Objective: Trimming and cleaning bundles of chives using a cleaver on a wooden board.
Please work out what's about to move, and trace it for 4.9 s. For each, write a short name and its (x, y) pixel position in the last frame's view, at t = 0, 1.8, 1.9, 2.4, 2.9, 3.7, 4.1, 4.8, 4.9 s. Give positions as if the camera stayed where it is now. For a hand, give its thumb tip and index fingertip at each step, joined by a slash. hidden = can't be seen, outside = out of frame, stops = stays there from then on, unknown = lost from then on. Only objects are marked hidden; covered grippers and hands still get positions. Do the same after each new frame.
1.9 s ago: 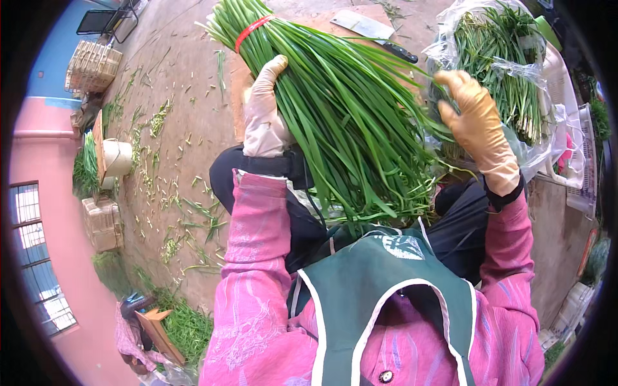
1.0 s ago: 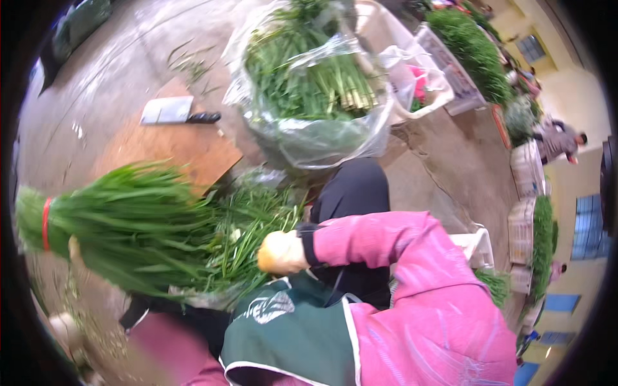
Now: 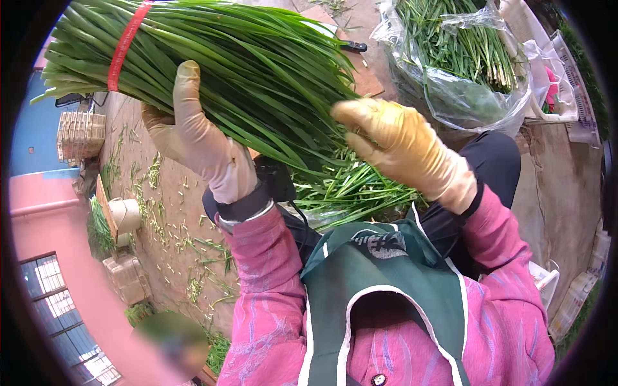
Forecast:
chive bundle tied with red band: (208, 72) (556, 173) (573, 214) hidden (496, 383) (457, 365) (451, 366) (447, 369) (447, 369)
left hand: (190, 65)/(169, 59) (501, 186)/(522, 122) (497, 191)/(515, 149) (467, 141)/(477, 126) (457, 132)/(467, 119) (442, 114)/(446, 101) (454, 133)/(466, 121) stops

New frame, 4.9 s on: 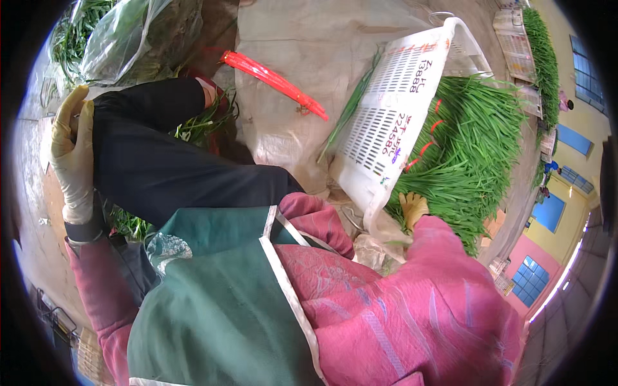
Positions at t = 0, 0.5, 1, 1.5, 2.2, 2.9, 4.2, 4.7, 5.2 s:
loose bunch of chives: hidden hidden hidden hidden outside hidden hidden (89, 2) (89, 4)
left hand: (87, 105)/(81, 84) (57, 136)/(59, 118) (52, 157)/(53, 146) (94, 159)/(92, 148) (104, 166)/(103, 157) (79, 108)/(82, 100) unknown
right hand: (403, 216)/(401, 194) (378, 56)/(385, 67) (341, 141)/(340, 142) (326, 160)/(329, 156) outside outside outside (88, 27)/outside outside

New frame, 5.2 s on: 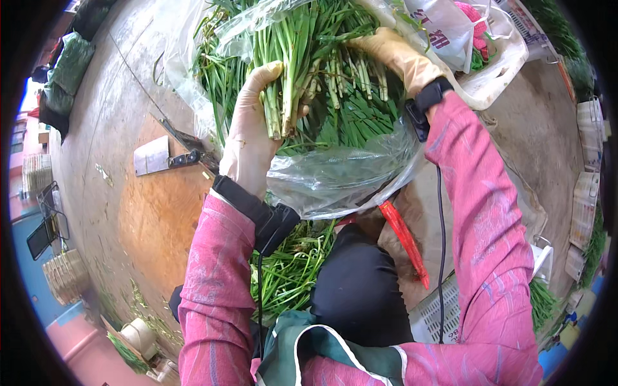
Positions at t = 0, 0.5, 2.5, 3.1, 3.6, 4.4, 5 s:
loose bunch of chives: (288, 53) (310, 56) (268, 84) (232, 59) (262, 65) (226, 126) (116, 319)
left hand: (273, 66)/(290, 68) (298, 62)/(313, 61) (220, 126)/(275, 93) (192, 83)/(229, 33) (255, 120)/(281, 87) (269, 224)/(260, 161) (172, 374)/(148, 339)
right hand: (348, 39)/(363, 42) (352, 52)/(357, 43) (318, 91)/(335, 89) outside (348, 22)/(307, 34) (264, 155)/(276, 137) (141, 355)/(132, 321)

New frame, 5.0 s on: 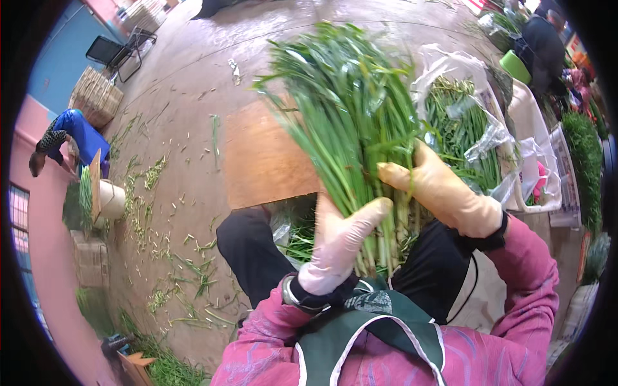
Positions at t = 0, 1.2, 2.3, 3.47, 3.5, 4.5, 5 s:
loose bunch of chives: (352, 130) (287, 143) (289, 146) (289, 155) (289, 154) (300, 113) (271, 160)
left hand: (386, 203)/(366, 169) (299, 180)/(301, 178) (299, 171)/(294, 170) (272, 138)/(276, 135) (271, 136)/(275, 132) (295, 109)/(290, 100) (257, 165)/(265, 163)
right hand: (379, 166)/(377, 146) (358, 175)/(357, 166) (333, 125)/(329, 125) (284, 137)/(282, 143) (284, 135)/(281, 139) (302, 117)/(299, 103) (269, 161)/(269, 151)

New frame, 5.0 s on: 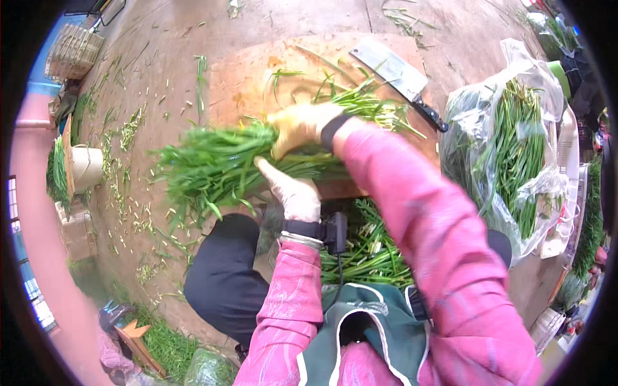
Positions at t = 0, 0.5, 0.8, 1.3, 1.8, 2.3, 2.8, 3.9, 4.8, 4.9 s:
loose bunch of chives: (270, 150) (281, 142) (288, 139) stops
single chive stalk: (330, 66) (330, 66) (337, 68) (473, 109) (301, 111) hidden hidden hidden hidden hidden
left hand: (249, 163)/(261, 148) (258, 156)/(265, 149) (256, 150)/(276, 150) (253, 148)/(273, 154) (254, 147)/(271, 149) (249, 152)/(273, 149) (265, 146)/(264, 141) (355, 147)/(361, 117) (351, 156)/(345, 102) (350, 158)/(345, 101)
right hand: (268, 157)/(268, 133) (275, 126)/(276, 88) (411, 134)/(416, 130) (529, 141)/(526, 138) (400, 135)/(399, 128) (395, 149)/(392, 130) (335, 175)/(345, 134) (348, 79)/(352, 72) (413, 116)/(421, 99) (414, 112)/(422, 95)

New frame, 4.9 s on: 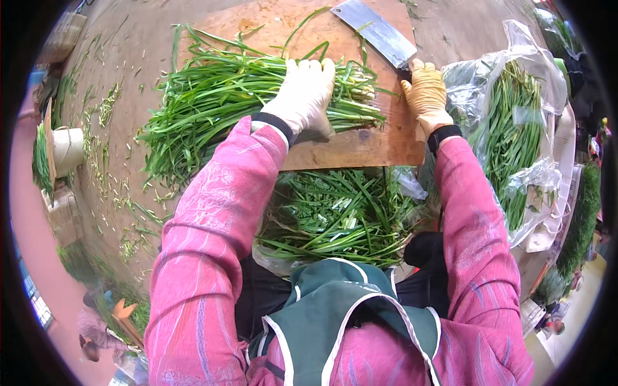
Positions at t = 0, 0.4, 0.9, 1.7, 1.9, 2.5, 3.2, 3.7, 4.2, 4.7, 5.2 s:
loose bunch of chives: (256, 101) (255, 101) (255, 104) (245, 108) (231, 107) (241, 107) (247, 107) (241, 103) (250, 102) (245, 109) (238, 114)
cleaver with black handle: (382, 41) (389, 46) (379, 119) (372, 123) (364, 113) (363, 113) (352, 75) (374, 29) (397, 53) stops
cut chive root ends: hidden hidden hidden hidden hidden hidden (361, 95) (361, 95) (361, 97) (352, 218) (357, 240)
left hand: (328, 126)/(326, 64) (326, 121)/(327, 59) (325, 121)/(342, 54) (327, 119)/(329, 62) (329, 118)/(329, 76) (327, 114)/(325, 69) (327, 109)/(325, 69) (320, 125)/(324, 78) (320, 122)/(326, 76) (322, 122)/(329, 69) (346, 166)/(319, 147)
right hand: (404, 82)/(415, 65) (407, 86)/(417, 74) (369, 165)/(374, 173) (380, 165)/(382, 153) (377, 155)/(380, 153) (372, 153)/(377, 157) (353, 115)/(359, 120) (386, 59)/(392, 58) (353, 54)/(348, 42) (358, 204)/(349, 195) (281, 45)/(298, 26)

